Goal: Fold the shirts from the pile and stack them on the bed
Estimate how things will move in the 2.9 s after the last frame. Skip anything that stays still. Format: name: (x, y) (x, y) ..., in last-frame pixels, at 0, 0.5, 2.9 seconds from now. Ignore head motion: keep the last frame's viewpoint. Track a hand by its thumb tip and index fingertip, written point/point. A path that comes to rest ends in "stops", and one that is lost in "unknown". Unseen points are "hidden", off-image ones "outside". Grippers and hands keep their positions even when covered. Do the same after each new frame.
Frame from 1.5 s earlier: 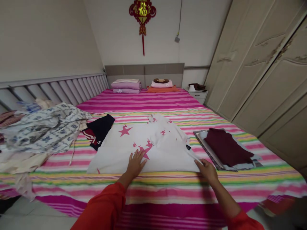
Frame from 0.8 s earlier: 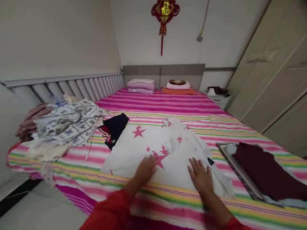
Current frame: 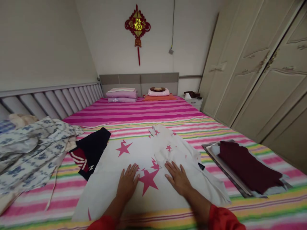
right hand: (165, 174)/(162, 165) (165, 156)/(159, 150) (162, 134)/(164, 133)

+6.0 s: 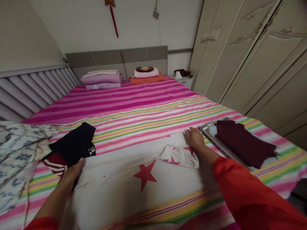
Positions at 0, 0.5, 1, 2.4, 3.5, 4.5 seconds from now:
white shirt with pink stars: (141, 176) (139, 178) (144, 179) (143, 178) (153, 176) (154, 176)
right hand: (186, 132)/(187, 132) (177, 160)/(181, 160) (190, 183)/(198, 184) (188, 135)/(189, 136) (163, 156)/(166, 145) (161, 164)/(158, 156)

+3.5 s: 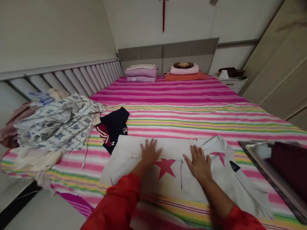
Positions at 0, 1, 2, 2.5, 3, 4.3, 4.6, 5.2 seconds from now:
white shirt with pink stars: (170, 169) (171, 169) (169, 168) (166, 165) (166, 167) (154, 164) (148, 165) (148, 165)
left hand: (162, 149)/(157, 140) (134, 147)/(136, 143) (180, 153)/(180, 146) (118, 146)/(115, 141) (110, 158)/(108, 153) (175, 146)/(190, 148) (166, 151)/(175, 162) (173, 165)/(173, 160)
right hand: (184, 155)/(190, 147) (182, 161)/(180, 153) (182, 149)/(184, 142) (196, 154)/(199, 146) (238, 178)/(243, 171) (185, 162)/(182, 145) (161, 183)/(162, 162) (182, 174)/(182, 159)

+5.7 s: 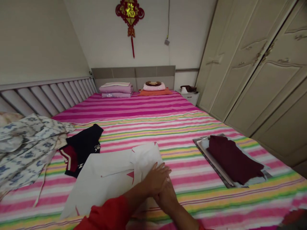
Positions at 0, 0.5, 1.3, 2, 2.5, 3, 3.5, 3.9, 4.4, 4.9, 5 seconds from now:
white shirt with pink stars: (122, 179) (121, 177) (123, 177) (125, 178) (126, 180) (126, 178) (133, 177) (145, 177) (144, 174) stops
left hand: (166, 177)/(170, 169) (156, 150)/(157, 144) (143, 153)/(143, 147) (142, 208)/(143, 190) (86, 175)/(80, 181) (89, 175)/(85, 179) (104, 158)/(105, 161) (147, 155)/(146, 151) (149, 171)/(146, 162) (150, 192)/(147, 172) (150, 196)/(152, 184)

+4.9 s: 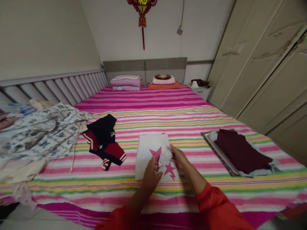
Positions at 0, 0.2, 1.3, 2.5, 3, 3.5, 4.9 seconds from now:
left hand: (159, 172)/(156, 156) (159, 175)/(160, 166) (150, 142)/(152, 138) (147, 162)/(147, 153) (151, 161)/(152, 153) (169, 149)/(170, 142) (148, 164)/(141, 154)

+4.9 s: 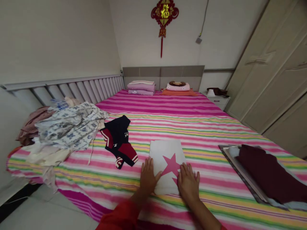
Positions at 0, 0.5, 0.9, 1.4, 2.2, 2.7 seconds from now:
left hand: (159, 169)/(152, 158) (157, 174)/(153, 162) (156, 176)/(152, 162) (156, 173)/(153, 161) (155, 171)/(152, 161) (162, 169)/(159, 167)
right hand: (178, 171)/(177, 163) (151, 155)/(148, 150) (151, 144)/(150, 140) (176, 146)/(178, 141) (180, 171)/(188, 164) (183, 175)/(183, 175)

